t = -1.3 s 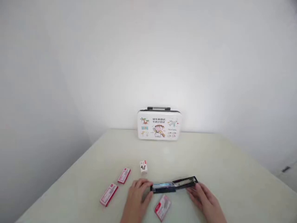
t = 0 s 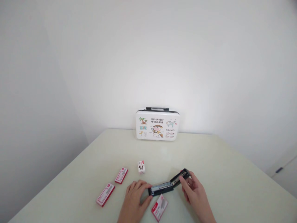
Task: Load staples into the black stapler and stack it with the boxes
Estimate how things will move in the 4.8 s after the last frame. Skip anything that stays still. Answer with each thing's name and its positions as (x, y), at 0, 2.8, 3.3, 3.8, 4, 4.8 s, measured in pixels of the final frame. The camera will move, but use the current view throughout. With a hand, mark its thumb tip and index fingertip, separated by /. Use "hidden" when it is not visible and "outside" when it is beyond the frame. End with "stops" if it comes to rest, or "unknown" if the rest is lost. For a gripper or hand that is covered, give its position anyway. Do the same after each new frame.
left hand: (152, 196)/(153, 189) (148, 200)/(152, 191) (148, 191)/(151, 182) unknown
right hand: (181, 177)/(180, 174) (177, 178)/(177, 176) (182, 179)/(183, 191) (166, 198)/(169, 209) (163, 199)/(167, 209) (161, 187)/(160, 184)

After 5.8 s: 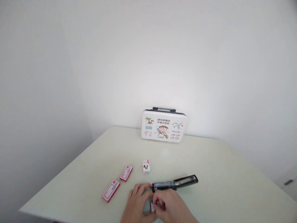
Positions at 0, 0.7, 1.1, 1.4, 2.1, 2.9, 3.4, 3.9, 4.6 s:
black stapler: (175, 184) (175, 184) (176, 184) (175, 184) (166, 184) (170, 189) (171, 187) (177, 187) (172, 188)
red and white staple box with staples picture: (154, 206) (163, 204) (164, 207) stops
left hand: (154, 215)/(156, 201) (156, 215)/(156, 198) (157, 191)/(157, 184) (156, 191)/(158, 186) (156, 192)/(158, 188) (162, 194)/(160, 185) (160, 193)/(158, 183) (158, 193)/(157, 184) (159, 195)/(159, 186)
right hand: (160, 207)/(155, 208) (172, 213)/(172, 209) (191, 193)/(192, 185) (183, 178)/(182, 175) (168, 190)/(164, 187) (174, 185)/(169, 178) (182, 182)/(177, 173) (194, 180)/(189, 175) (182, 185)/(178, 175)

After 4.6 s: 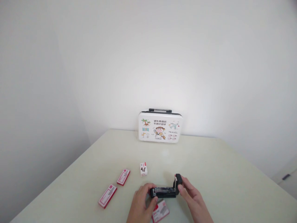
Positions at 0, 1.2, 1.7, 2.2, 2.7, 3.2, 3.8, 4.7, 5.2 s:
black stapler: (168, 190) (175, 201) (164, 200) (164, 201) (165, 201) (165, 201) (155, 192) (110, 179) (110, 179)
red and white staple box with staples picture: (161, 211) (148, 204) (156, 207) (147, 203) (114, 201) (133, 193) (140, 188) (99, 187) (99, 187)
pink-bordered staple box: (107, 196) (107, 196) (107, 196) (107, 196) (110, 197) hidden hidden (92, 186) (92, 186)
pink-bordered staple box: (123, 177) (123, 177) (123, 177) (123, 177) (123, 177) (130, 174) (132, 172) (101, 171) (101, 171)
small white box with black picture: (143, 168) (143, 168) (143, 168) (143, 168) (143, 168) (143, 168) (138, 174) (106, 170) (106, 170)
left hand: (156, 197)/(156, 188) (140, 221)/(151, 191) outside/(156, 192) (144, 220)/(150, 191) (117, 199)/(117, 181) (134, 189)/(134, 171) (141, 186)/(141, 172) (118, 191)/(121, 183) unknown
right hand: (179, 186)/(175, 177) (174, 196)/(171, 190) (163, 197)/(161, 188) (164, 197)/(163, 188) (165, 197)/(165, 189) (165, 197)/(164, 189) (154, 188)/(153, 183) (159, 186)/(160, 176) (172, 195)/(169, 186)

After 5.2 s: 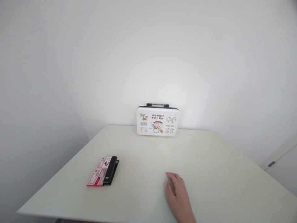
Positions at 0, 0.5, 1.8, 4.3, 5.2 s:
black stapler: (111, 170) (111, 170) (111, 170) (157, 173) (157, 166)
right hand: (168, 183)/(166, 174) (167, 184)/(165, 174) (161, 189)/(163, 174) (155, 177)/(149, 167) (185, 170)/(178, 168)

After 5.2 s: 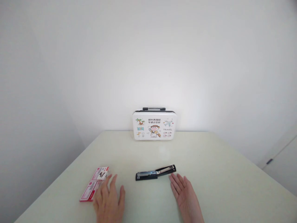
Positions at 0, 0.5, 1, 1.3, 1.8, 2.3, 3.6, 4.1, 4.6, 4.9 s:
black stapler: (156, 173) (156, 173) (156, 173) (156, 173) (156, 173) (156, 173) (165, 183) (164, 184) (152, 188) (165, 185)
red and white staple box with staples picture: (95, 191) (127, 193) (158, 195) (153, 197) (156, 198) (160, 202) (160, 208) (160, 208) (160, 208) (164, 209)
left hand: (122, 187)/(117, 176) (126, 201)/(126, 196) (145, 203)/(148, 185) (146, 203)/(149, 184) (146, 205)/(149, 185) (152, 198)/(154, 194) (152, 194)/(151, 188) (152, 195)/(151, 187) (147, 196)/(148, 188) (158, 218)/(170, 211)
right hand: (184, 176)/(177, 174) (160, 200)/(159, 194) (166, 188)/(169, 197) (161, 193)/(158, 194) (165, 191)/(161, 193) (167, 212)/(162, 200) (156, 192)/(156, 189) (174, 175)/(172, 175) (159, 192)/(155, 191) (164, 182)/(164, 180)

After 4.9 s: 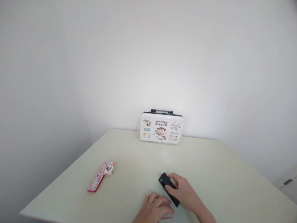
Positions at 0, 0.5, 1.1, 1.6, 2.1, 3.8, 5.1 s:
black stapler: (169, 189) (162, 196) (161, 195) (161, 195) (161, 195) hidden (215, 192)
red and white staple box with staples picture: (167, 212) (154, 203) (152, 208) (152, 208) (152, 208) hidden (217, 208)
pink-bordered staple box: (96, 182) (96, 182) (105, 191) (153, 200) (153, 201) hidden (213, 205)
pink-bordered staple box: (103, 168) (103, 168) (103, 168) (103, 168) (104, 166) hidden (211, 195)
small white box with black picture: (110, 169) (110, 169) (110, 169) (110, 169) (110, 169) (137, 176) (201, 177)
left hand: (160, 221)/(173, 216) (150, 218)/(158, 193) (106, 195)/(105, 180) (152, 217)/(154, 194) (104, 165)/(107, 161) (136, 170)/(137, 171) (203, 176)/(192, 172)
right hand: (168, 186)/(168, 183) (163, 193)/(162, 185) (162, 193)/(163, 185) (161, 193)/(160, 187) (162, 193)/(162, 185) unknown

